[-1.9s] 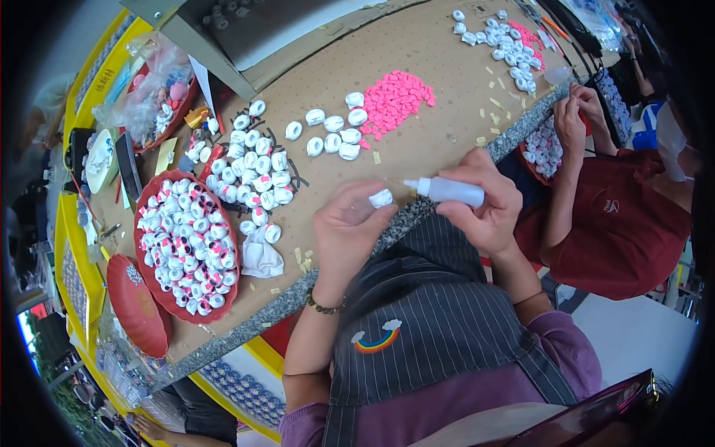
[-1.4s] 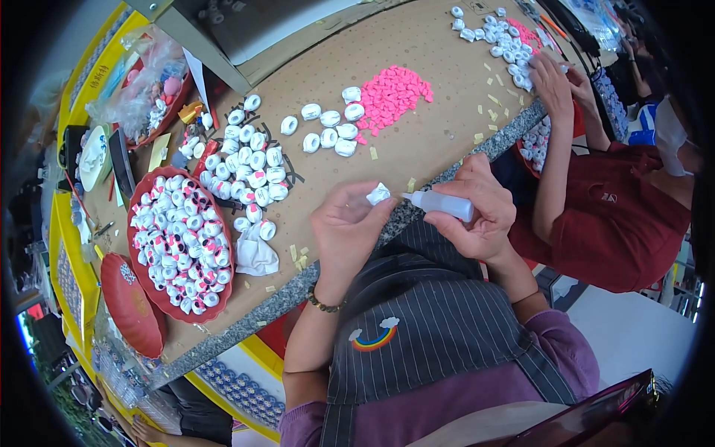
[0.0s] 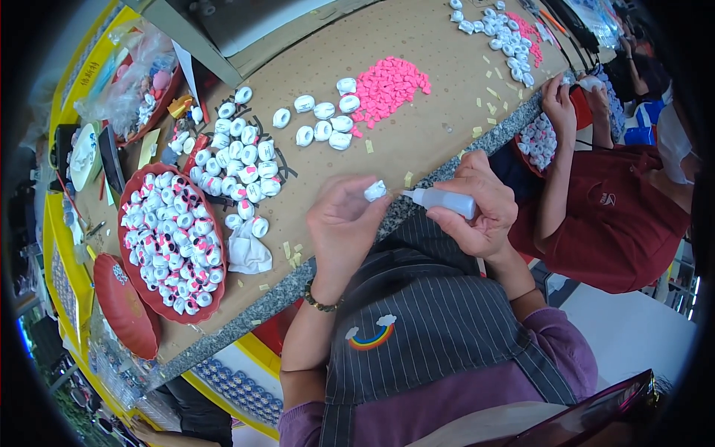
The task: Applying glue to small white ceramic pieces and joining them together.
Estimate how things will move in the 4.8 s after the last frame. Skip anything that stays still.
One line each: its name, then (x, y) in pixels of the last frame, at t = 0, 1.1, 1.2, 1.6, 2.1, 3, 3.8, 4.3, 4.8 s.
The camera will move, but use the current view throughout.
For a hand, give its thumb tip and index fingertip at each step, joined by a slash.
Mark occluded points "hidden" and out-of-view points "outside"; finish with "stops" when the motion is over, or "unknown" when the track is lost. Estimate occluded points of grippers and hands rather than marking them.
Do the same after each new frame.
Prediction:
translucent glue bottle: (445, 201) (439, 149) (432, 169) (422, 176) (425, 194) (421, 201) (423, 173) (455, 190) (442, 199)
white ceramic piece: (375, 191) (362, 178) (363, 178) (371, 185) (372, 193) (371, 199) (328, 201) (299, 202) (299, 202)
white ceramic piece: (304, 136) (304, 136) (304, 136) (304, 136) (304, 136) (304, 136) (346, 168) (372, 188) (377, 190)
small pink piece: hidden hidden (390, 170) (381, 186) (380, 193) (379, 200) hidden hidden hidden
left hand: (385, 199)/(376, 179) (367, 190)/(358, 168) (370, 190)/(360, 168) (375, 195)/(368, 172) (375, 201)/(372, 180) (378, 206)/(376, 186) (315, 156)/(312, 142) (381, 198)/(370, 175) (386, 198)/(372, 181)
right hand: (435, 212)/(439, 185) (414, 145)/(415, 145) (401, 173)/(400, 175) (386, 181)/(383, 174) (387, 192)/(382, 187) (386, 198)/(382, 195) (413, 191)/(407, 169) (436, 208)/(451, 173) (422, 213)/(439, 180)

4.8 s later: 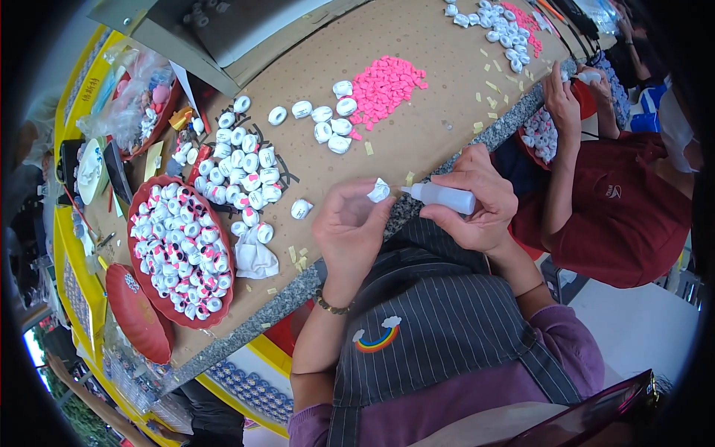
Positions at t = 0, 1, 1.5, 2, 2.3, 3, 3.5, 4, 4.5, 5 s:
translucent glue bottle: (444, 198) (446, 200) (450, 199) (449, 197) (464, 171) (436, 117) (467, 158) (473, 154) (489, 160) (502, 145)
white ceramic piece: (379, 191) (380, 192) (382, 192) (382, 193) (370, 191) (364, 176) (407, 144) (421, 144) (432, 135) (445, 134)
left hand: (388, 199)/(373, 182) (389, 201)/(376, 185) (389, 203)/(377, 186) (387, 202)/(377, 185) (382, 201)/(366, 180) (374, 181)/(356, 160) (408, 152)/(406, 132) (423, 154)/(422, 133) (438, 143)/(436, 123) (452, 145)/(446, 121)
right hand: (424, 213)/(439, 179) (428, 212)/(440, 183) (431, 211)/(443, 183) (433, 209)/(443, 181) (451, 189)/(454, 167) (423, 98)/(429, 92) (444, 137)/(446, 128) (441, 146)/(450, 135) (468, 147)/(464, 128) (473, 134)/(474, 129)

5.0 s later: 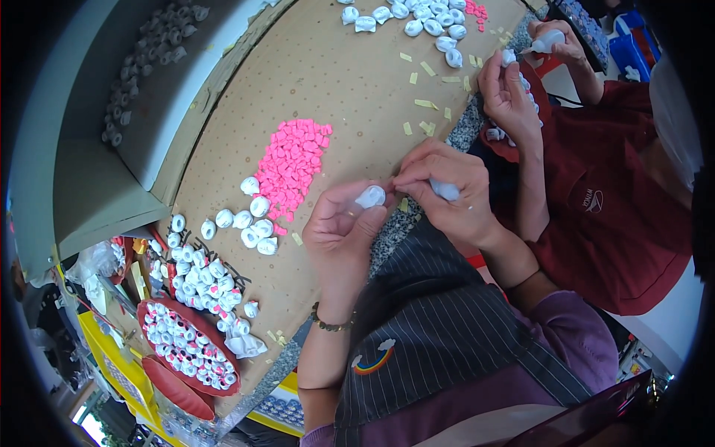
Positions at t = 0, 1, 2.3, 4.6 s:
translucent glue bottle: (445, 190) (440, 200) (424, 211) (417, 245)
white ceramic piece: (371, 198) (385, 199) (364, 203) (264, 290)
white ceramic piece: (267, 245) (267, 245) (267, 245) (331, 237)
small pink piece: (392, 184) (391, 203) (373, 206) hidden
left hand: (382, 208)/(368, 183) (386, 211)/(384, 193) (370, 214)/(366, 192) (345, 245)/(324, 228)
right hand: (405, 185)/(404, 183) (397, 202)/(395, 194) (388, 205)/(376, 194) (397, 263)/(407, 224)

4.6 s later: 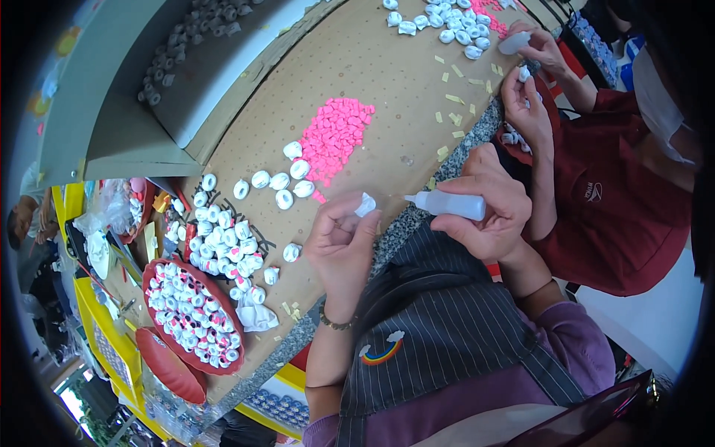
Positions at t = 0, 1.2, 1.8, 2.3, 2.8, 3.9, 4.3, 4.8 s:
translucent glue bottle: (451, 205) (433, 219) (436, 214) (435, 136) (413, 124) (410, 196) (415, 214) (410, 224)
white ceramic piece: (365, 205) (365, 209) (365, 208) (327, 217) (334, 212) (358, 214) (355, 221) (354, 226)
left hand: (376, 215)/(360, 197) (381, 215)/(356, 190) (380, 215)/(356, 190) (341, 223)/(323, 205) (347, 221)/(330, 201) (369, 218)/(359, 198) (369, 226)/(362, 204) (371, 227)/(364, 209)
right hand: (433, 222)/(444, 185) (415, 236)/(424, 200) (418, 231)/(427, 199) (403, 137)/(409, 132) (393, 117)/(386, 108) (376, 207)/(374, 204) (377, 217)/(371, 212) (380, 219)/(371, 215)

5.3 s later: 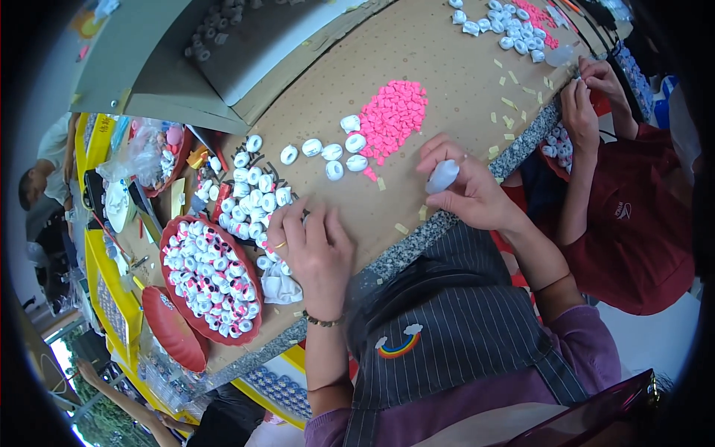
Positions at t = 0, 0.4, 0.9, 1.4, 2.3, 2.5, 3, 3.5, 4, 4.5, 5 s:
translucent glue bottle: (442, 177) (454, 169) (484, 205) (468, 219) (468, 222) (469, 223) (467, 221) (488, 176) (452, 133) (484, 146) (485, 186)
white ceramic piece: (376, 204) (350, 202) (318, 201) stops
white ceramic piece: (334, 170) (362, 183) (397, 200) (401, 204) (401, 204) (401, 203) (401, 205) (373, 199) (360, 200) (395, 196) (401, 194)
small pink piece: (382, 206) (356, 205) (325, 204) stops
left hand: (328, 212)/(323, 202) (348, 187)/(344, 163) (404, 209)/(390, 191) (415, 211)/(396, 193) (414, 209)/(396, 193) (414, 210)/(398, 192) (416, 211)/(397, 192) (383, 206)/(367, 189) (370, 209)/(353, 194) (403, 207)/(390, 185) (404, 203)/(395, 184)
right hand: (431, 200)/(422, 172) (450, 185)/(437, 163) (470, 221)/(478, 192) (452, 231)/(466, 202) (454, 234)/(467, 204) (453, 238)/(468, 204) (453, 235)/(467, 206) (468, 188)/(478, 169) (454, 129)/(426, 116) (461, 137)/(457, 126) (458, 171)/(456, 166)

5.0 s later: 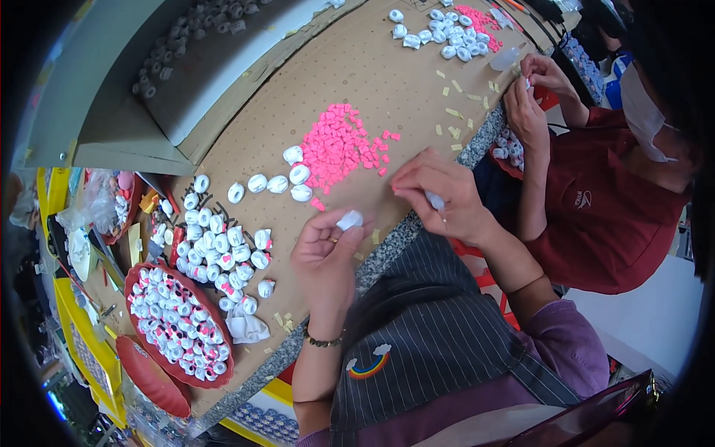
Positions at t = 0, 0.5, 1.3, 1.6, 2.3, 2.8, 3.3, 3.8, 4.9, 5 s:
translucent glue bottle: (435, 200) (426, 216) (436, 212) (432, 214) (431, 229) (426, 238) (422, 236) (397, 227) (440, 212) (442, 219)
white ceramic piece: (350, 220) (364, 218) (378, 218) (382, 221) (377, 229) (375, 232) (372, 234) (262, 237) (270, 232) (270, 232)
white ceramic piece: (302, 193) (302, 193) (302, 193) (302, 193) (302, 193) (302, 193) (302, 193) (302, 193) (349, 221) (349, 222)
small pink piece: (395, 191) (387, 208) (392, 217) (390, 222) (385, 231) (382, 233) (379, 235) hidden (278, 232) (278, 232)
left hand: (355, 229)/(343, 210) (371, 225)/(364, 206) (383, 229)/(373, 209) (387, 230)/(380, 210) (382, 238)/(382, 216) (380, 239)/(378, 219) (379, 237)/(377, 219) (294, 251)/(288, 245) (360, 231)/(344, 210) (359, 232)/(342, 211)
right hand: (406, 189)/(403, 185) (398, 208)/(394, 205) (398, 220)/(397, 215) (395, 222)/(392, 211) (393, 226)/(390, 223) (396, 227)/(388, 224) (394, 231)/(386, 227) (389, 223)/(369, 207) (426, 227)/(429, 199) (426, 237)/(435, 202)

